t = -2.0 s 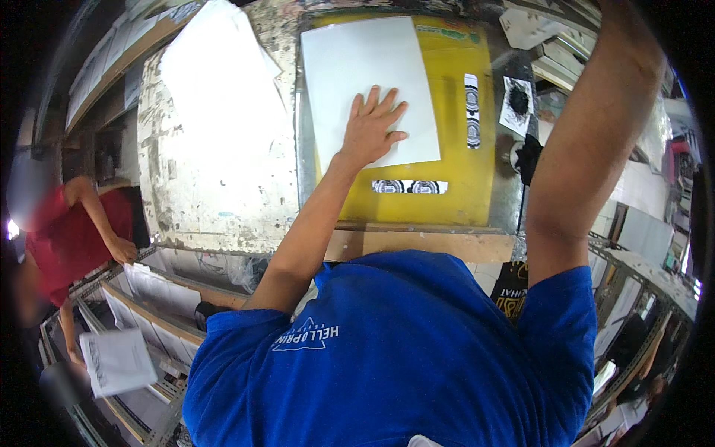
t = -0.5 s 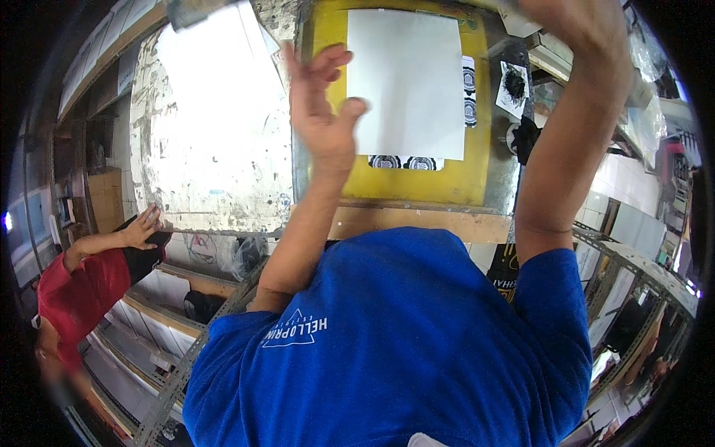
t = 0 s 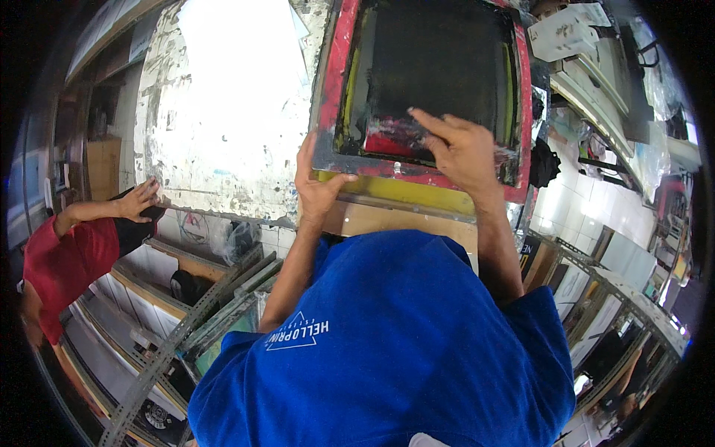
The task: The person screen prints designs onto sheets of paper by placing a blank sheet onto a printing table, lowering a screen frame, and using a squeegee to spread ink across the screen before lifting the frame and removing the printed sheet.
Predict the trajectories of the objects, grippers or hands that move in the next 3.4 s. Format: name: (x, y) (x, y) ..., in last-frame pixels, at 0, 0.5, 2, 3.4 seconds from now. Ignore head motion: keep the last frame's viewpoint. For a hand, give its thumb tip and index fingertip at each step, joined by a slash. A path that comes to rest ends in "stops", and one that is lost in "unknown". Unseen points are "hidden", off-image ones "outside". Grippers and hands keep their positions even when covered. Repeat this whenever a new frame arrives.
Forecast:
ink-stained red squeegee: (433, 145) (435, 86) (444, 59) (449, 3)
left hand: (355, 176)/(318, 136) (351, 179)/(324, 145) (353, 181)/(324, 145) (354, 185)/(319, 151)
right hand: (426, 146)/(416, 110) (431, 93)/(418, 57) (439, 58)/(425, 27) outside

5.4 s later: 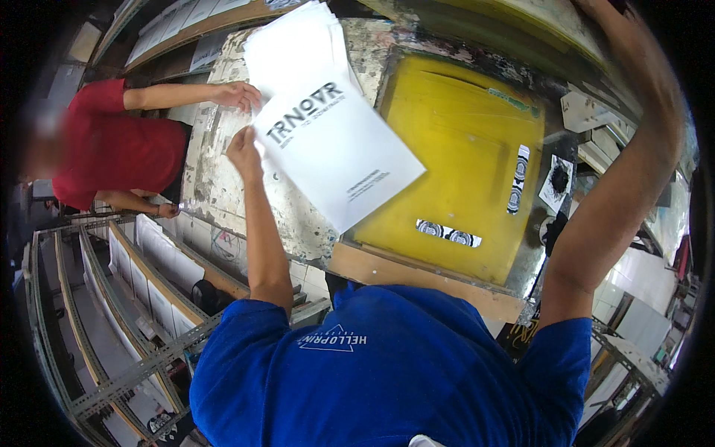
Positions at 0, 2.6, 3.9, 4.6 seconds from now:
red screen printing frame: (508, 28) hidden (460, 147) (461, 149)
ink-stained red squeegee: hidden hidden (478, 114) (476, 55)
left hand: (252, 127)/(253, 125) (476, 191)/(463, 137) (386, 240)/(365, 205) (387, 242)/(362, 206)

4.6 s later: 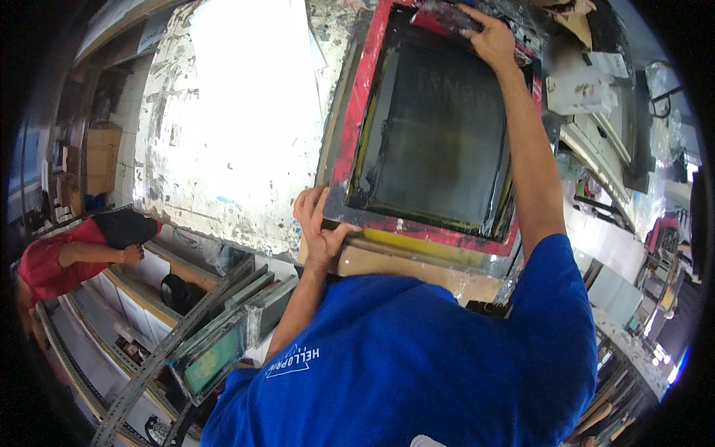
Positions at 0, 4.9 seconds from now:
left hand: (357, 227)/(329, 190) (386, 148)/(319, 67)

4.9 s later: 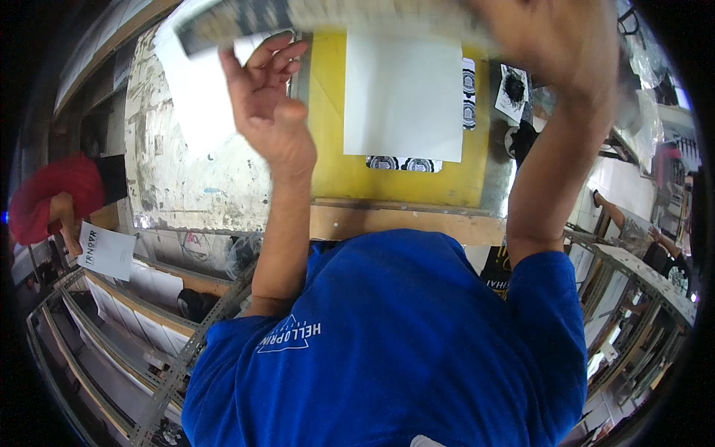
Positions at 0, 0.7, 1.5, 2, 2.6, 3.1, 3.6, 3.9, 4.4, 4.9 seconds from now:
red screen printing frame: hidden (402, 74) (403, 73) (399, 68) outside outside outside outside outside outside
ink-stained red squeegee: hidden (413, 127) outside (424, 83) outside outside hidden hidden hidden hidden
white paper sheet: (403, 89) (403, 89) (403, 89) (403, 89) (403, 89) (404, 89) (398, 80) (294, 80) (194, 151) (194, 151)
left hand: (322, 76)/(255, 31) (338, 182)/(309, 150) (342, 187)/(308, 154) (337, 178)/(301, 146) (277, 29)/(244, 16) (351, 18)/(345, 7) (318, 14)/(315, 13) (206, 76)/(206, 76) (148, 149)/(138, 156) (269, 78)/(265, 75)

